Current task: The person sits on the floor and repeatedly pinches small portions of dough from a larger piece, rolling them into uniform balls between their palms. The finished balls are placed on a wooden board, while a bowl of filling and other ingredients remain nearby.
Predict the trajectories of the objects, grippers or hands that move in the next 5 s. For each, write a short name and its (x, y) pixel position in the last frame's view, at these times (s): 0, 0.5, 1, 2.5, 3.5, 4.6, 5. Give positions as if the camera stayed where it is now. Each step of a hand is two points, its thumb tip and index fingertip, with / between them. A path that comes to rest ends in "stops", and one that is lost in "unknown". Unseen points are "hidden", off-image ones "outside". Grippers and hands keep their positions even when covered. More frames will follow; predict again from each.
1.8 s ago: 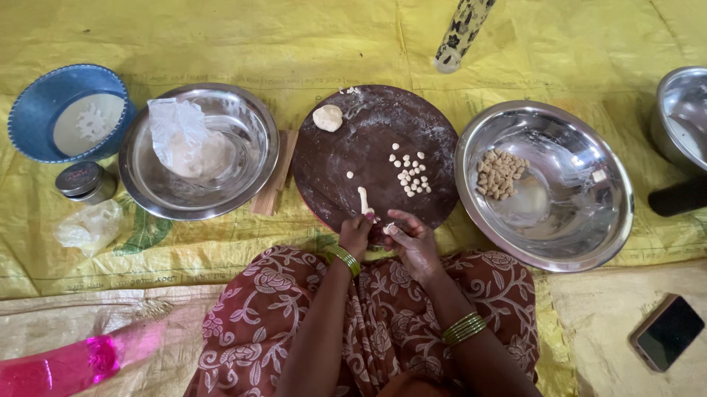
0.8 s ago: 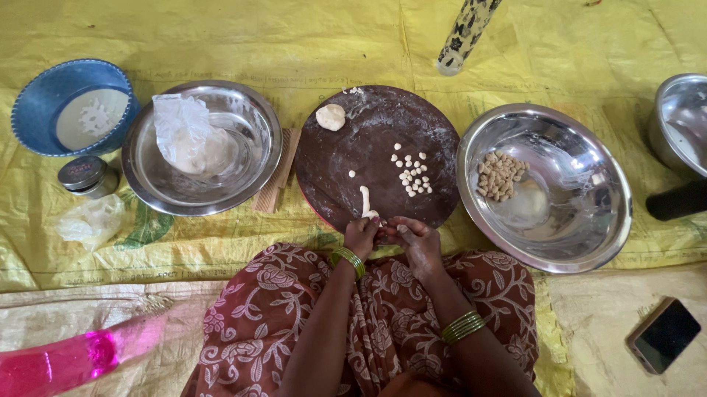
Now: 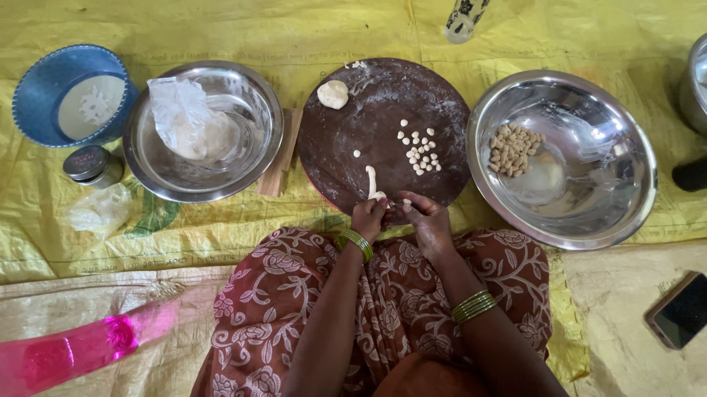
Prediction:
rolled strip of dough: (372, 184) (372, 184) (371, 186) (373, 186) (379, 201) (376, 192) (376, 189)
small dough ball: (405, 202) (409, 198) (404, 206) hidden (432, 112) stops
left hand: (384, 199)/(392, 207) (383, 198)/(390, 205) (383, 199)/(388, 208) (384, 201)/(386, 213) (395, 216)/(397, 220) (388, 211)/(392, 214) (393, 209)/(395, 213)
right hand: (404, 207)/(403, 196) (408, 200)/(407, 197) (405, 207)/(402, 199) (404, 200)/(407, 196) (362, 154)/(361, 155) (394, 216)/(399, 202) (393, 216)/(396, 211)

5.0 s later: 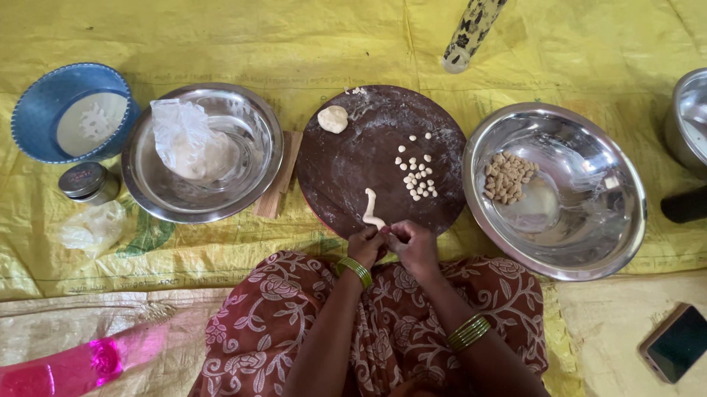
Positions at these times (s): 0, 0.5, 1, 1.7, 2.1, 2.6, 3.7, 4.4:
small dough ball: hidden hidden (388, 236) (395, 226) (415, 216) (403, 223) (402, 139) (402, 139)
left hand: (387, 230)/(389, 234) (389, 226)/(393, 231) (385, 223)/(389, 234) (371, 216)/(381, 226) (374, 216)/(383, 226) (376, 217)/(384, 225) (376, 219)/(385, 220) (385, 225)/(392, 229)
right hand: (386, 238)/(390, 233) (392, 231)/(386, 238) (390, 235)/(388, 240) (400, 228)/(396, 219) (412, 216)/(405, 225) (403, 221)/(402, 216) (406, 207)/(407, 206) (390, 226)/(387, 234)

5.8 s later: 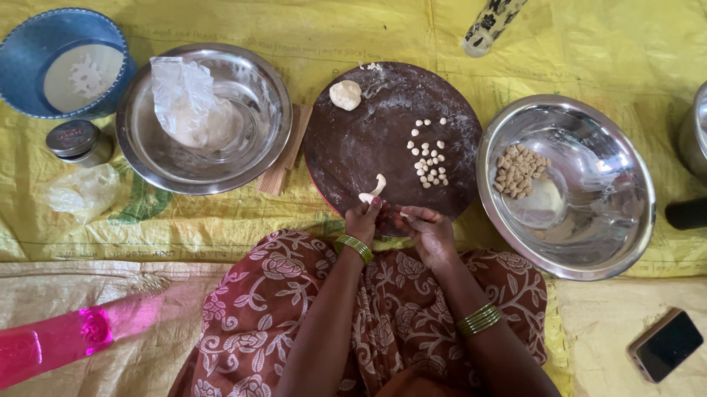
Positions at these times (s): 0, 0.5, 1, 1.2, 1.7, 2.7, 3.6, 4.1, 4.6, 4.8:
rolled strip of dough: (374, 190) (374, 191) (375, 191) (374, 190) (374, 189) (381, 193) (383, 193) stops
small dough ball: (403, 214) (419, 208) (409, 210) (414, 208) (407, 210) (442, 121) (434, 111) stops
left hand: (377, 200)/(385, 205) (378, 200)/(385, 207) (379, 200)/(385, 207) (379, 199)/(386, 207) (379, 198)/(385, 207) (389, 209)/(393, 213) (393, 211)/(397, 215) (401, 205)/(408, 213) (396, 206)/(402, 211) (401, 211)/(404, 217)
right hand: (408, 214)/(404, 209) (418, 205)/(407, 207) (409, 208)/(405, 207) (417, 204)/(407, 207) (414, 206)/(408, 203) (440, 134)/(439, 129) (403, 211)/(399, 220) (404, 212)/(400, 215) stops

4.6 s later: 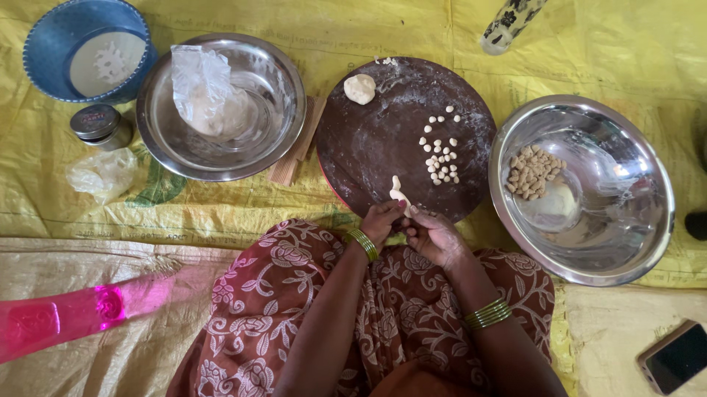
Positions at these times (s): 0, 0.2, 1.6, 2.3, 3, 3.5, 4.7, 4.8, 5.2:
left hand: (405, 203)/(410, 208) (409, 208)/(413, 214) (394, 197)/(399, 210) (395, 197)/(400, 209) (391, 196)/(399, 206) (399, 200)/(401, 210) (396, 200)/(392, 214) stops
right hand: (414, 208)/(407, 212) (415, 209)/(408, 212) (417, 204)/(416, 197) (420, 202)/(418, 195) (419, 202)/(419, 198) (402, 212)/(405, 205) (420, 204)/(418, 196) (420, 202)/(418, 198) (429, 207)/(424, 201)

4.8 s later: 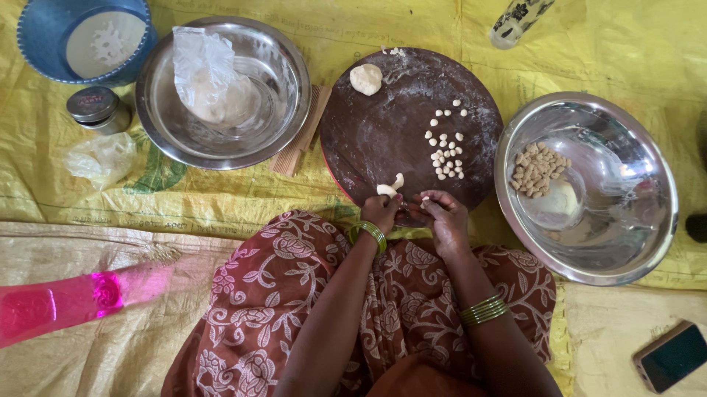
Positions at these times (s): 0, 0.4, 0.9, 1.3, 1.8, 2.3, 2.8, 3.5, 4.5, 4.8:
small dough ball: (425, 198) (428, 203) (428, 197) (431, 196) (427, 195) (421, 192) (450, 130) (442, 128) stops
left hand: (400, 196)/(397, 211) (399, 198)/(397, 212) (398, 200)/(395, 213) (399, 200)/(395, 213) (399, 199)/(397, 213) (400, 196)/(399, 208) (402, 198)/(401, 211) (397, 198)/(401, 205) (395, 202)/(387, 212) (383, 192)/(386, 198)
right hand: (425, 199)/(423, 195) (434, 205)/(428, 198) (429, 200)/(427, 195) (431, 195)/(431, 199) (432, 195)/(429, 196) (423, 194)/(422, 186) (450, 130)/(450, 120) (435, 186)/(433, 180) (400, 216)/(403, 213) (406, 216)/(401, 209)

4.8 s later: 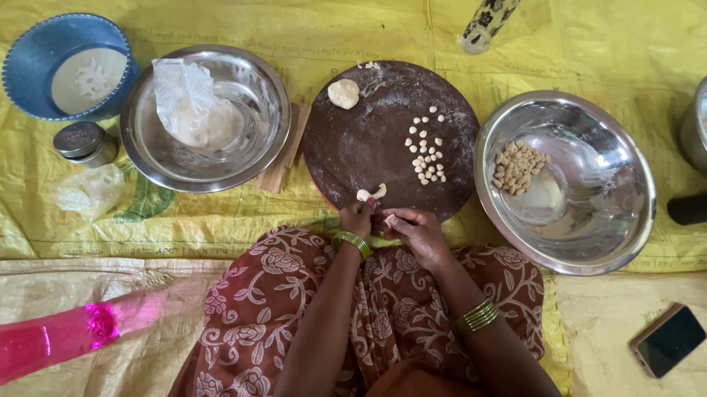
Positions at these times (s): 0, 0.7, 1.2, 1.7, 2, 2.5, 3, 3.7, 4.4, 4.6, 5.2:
rolled strip of dough: (371, 194) (372, 196) (371, 196) (371, 195) (371, 196) (371, 195) (377, 197) (379, 199) (385, 198) (389, 198) (383, 195)
small dough ball: (389, 221) (406, 208) (404, 210) (404, 204) (409, 203) (408, 210) (447, 128) hidden hidden hidden hidden
left hand: (371, 200)/(374, 205) (375, 202)/(381, 210) (375, 202)/(382, 209) (375, 201)/(381, 209) (375, 202)/(381, 208) (375, 200)/(382, 207) (386, 208)/(388, 210) (385, 210)/(387, 211) (391, 213)/(394, 210) (393, 216)/(394, 212) (388, 200)/(386, 208)
right hand: (393, 220)/(387, 214) (404, 208)/(399, 207) (404, 209)/(404, 205) (410, 204)/(408, 201) (412, 208)/(409, 196) (407, 208)/(402, 204) (443, 127)/(441, 120) (401, 209)/(392, 219) (395, 212)/(391, 218) (398, 211)/(393, 213) (395, 218)/(393, 225)

